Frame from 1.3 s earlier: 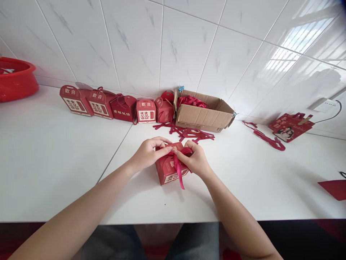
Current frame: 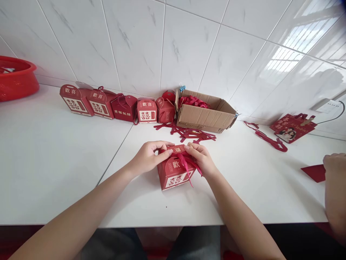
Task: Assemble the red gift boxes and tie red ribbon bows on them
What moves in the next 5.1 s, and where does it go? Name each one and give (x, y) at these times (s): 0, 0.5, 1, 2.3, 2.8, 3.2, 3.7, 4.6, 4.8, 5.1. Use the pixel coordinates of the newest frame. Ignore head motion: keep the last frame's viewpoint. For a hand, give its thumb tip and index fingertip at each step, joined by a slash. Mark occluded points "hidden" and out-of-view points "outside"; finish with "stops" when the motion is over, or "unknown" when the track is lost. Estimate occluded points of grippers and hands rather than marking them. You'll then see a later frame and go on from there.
red gift box with ribbon bow: (176, 168) (174, 167) (176, 163) (174, 163) (174, 162) (175, 163) (174, 163) (173, 161) stops
left hand: (174, 150)/(164, 159) (170, 141)/(168, 153) (163, 135)/(169, 144) (148, 146)/(151, 168) (163, 152)/(170, 152) (166, 161)/(169, 167) (161, 158)/(156, 166) (163, 182)/(153, 190) (159, 178)/(151, 186) (163, 178)/(149, 189)
right hand: (185, 146)/(196, 156) (190, 143)/(193, 157) (197, 138)/(193, 139) (184, 180)/(185, 137) (204, 150)/(193, 132) (194, 157)/(189, 144) (176, 174)/(175, 155) (172, 175)/(177, 144) (170, 171)/(180, 140) (168, 169)/(182, 138)

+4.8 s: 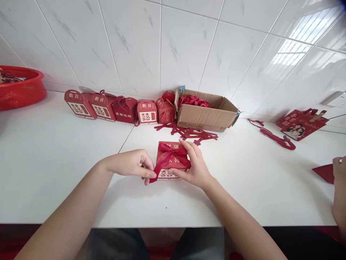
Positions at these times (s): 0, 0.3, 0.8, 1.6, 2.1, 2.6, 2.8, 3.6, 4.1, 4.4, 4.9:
red gift box with ribbon bow: (171, 160) (171, 159) (172, 159) (172, 157) (197, 144) (249, 137) (246, 128) stops
red gift box with cord handle: (165, 111) (165, 111) (165, 111) (165, 111) (165, 111) (165, 111) (165, 111) (168, 111) (168, 127) (170, 133) (170, 136)
left hand: (158, 178)/(150, 187) (162, 179)/(148, 190) (161, 181)/(150, 181) (157, 181)/(151, 177) (155, 181)/(145, 177) (155, 181)/(145, 177) (157, 181)/(145, 178) (162, 121)/(158, 122) (148, 126)/(150, 128) (142, 131)/(146, 132) (143, 133)/(147, 138)
right hand: (169, 172)/(178, 140) (167, 170)/(180, 137) (193, 153)/(188, 137) (180, 174)/(182, 141) (202, 159)/(205, 133) (238, 147)/(267, 144) (238, 147)/(258, 143) (240, 146)/(247, 141) (240, 148)/(245, 143) stops

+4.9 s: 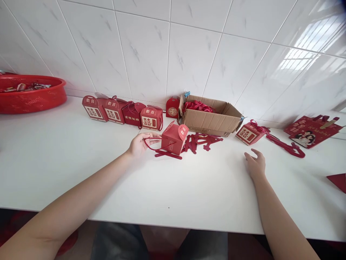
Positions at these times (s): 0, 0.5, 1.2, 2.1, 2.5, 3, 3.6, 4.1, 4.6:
left hand: (150, 136)/(153, 140) (162, 139)/(159, 151) (164, 146)/(163, 148) (165, 149)/(165, 149) (166, 151)/(167, 144) (165, 148)/(166, 140) (166, 151)/(168, 141) (166, 149)/(167, 140) (164, 143)/(164, 146)
right hand: (244, 153)/(250, 150) (216, 153)/(213, 150) (179, 156)/(178, 160) (183, 155)/(183, 158) (184, 153)/(187, 156) (175, 157)/(182, 155) (176, 148)/(183, 157) (175, 153)/(183, 161) (176, 168)/(180, 166)

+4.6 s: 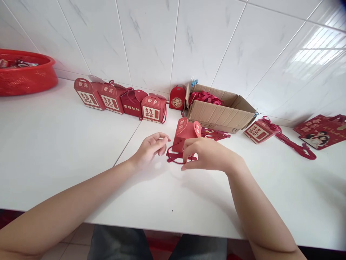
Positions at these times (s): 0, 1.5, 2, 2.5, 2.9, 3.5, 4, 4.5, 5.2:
long red satin ribbon: hidden (204, 94) (209, 119) (214, 150) (220, 179) (221, 145) (218, 155) (217, 156) (220, 156)
left hand: (169, 139)/(169, 142) (176, 151)/(173, 157) (175, 150)/(171, 156) (161, 136)/(157, 142) (162, 137)/(159, 142) (163, 137)/(159, 142) (164, 138)/(160, 143) (164, 138)/(157, 141) (187, 146)/(179, 130)
right hand: (183, 168)/(187, 166) (211, 92)/(207, 87) unknown

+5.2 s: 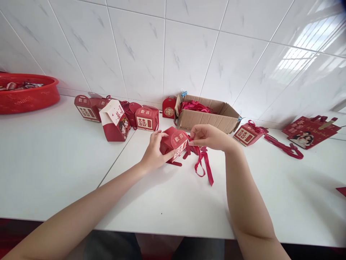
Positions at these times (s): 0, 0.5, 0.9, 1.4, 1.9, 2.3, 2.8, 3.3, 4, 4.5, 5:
red gift box with cord handle: (174, 144) (171, 156) (170, 156) (172, 158) (171, 158) (171, 158) (172, 158) (171, 159) (173, 164) stops
long red satin ribbon: (203, 159) (197, 166) (196, 166) (192, 166) (192, 166) (192, 165) (183, 150) (183, 153) (184, 159) (182, 160) (171, 162)
left hand: (175, 151)/(168, 137) (172, 164)/(167, 142) (173, 166)/(168, 144) (174, 169)/(169, 144) (174, 169)/(170, 146) (172, 168)/(170, 143) (166, 155)/(162, 137) (167, 157)/(164, 137) (169, 164)/(171, 142) (170, 165)/(171, 143) (170, 165)/(170, 145)
right hand: (189, 144)/(193, 140) (186, 158)/(186, 158) (186, 159)/(187, 159) (183, 158)/(182, 158) (180, 153)/(186, 148) (177, 155)/(177, 151) (184, 131)/(177, 128) (171, 135)/(168, 140) (170, 138)/(179, 134) (172, 137)/(171, 136) (206, 129)/(200, 116)

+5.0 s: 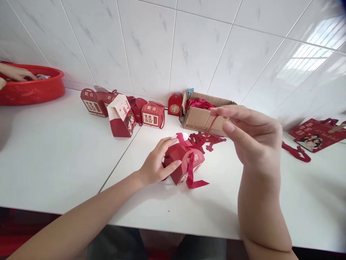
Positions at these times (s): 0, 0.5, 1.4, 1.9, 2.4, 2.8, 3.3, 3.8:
red gift box with cord handle: (183, 162) (182, 162) (182, 162) (182, 162) (186, 171) (186, 169) (188, 171) (189, 172)
long red satin ribbon: (190, 160) (193, 126) (182, 124) (178, 123) (174, 120) (177, 112) (191, 110) (197, 111)
left hand: (179, 163)/(180, 143) (192, 119)/(184, 125) unknown
right hand: (230, 127)/(226, 113) (233, 128)/(225, 98) (211, 184)/(202, 202) (236, 154)/(231, 155) (240, 97)/(226, 99) (230, 101)/(224, 94) (243, 82)/(243, 86) (249, 76)/(251, 79)

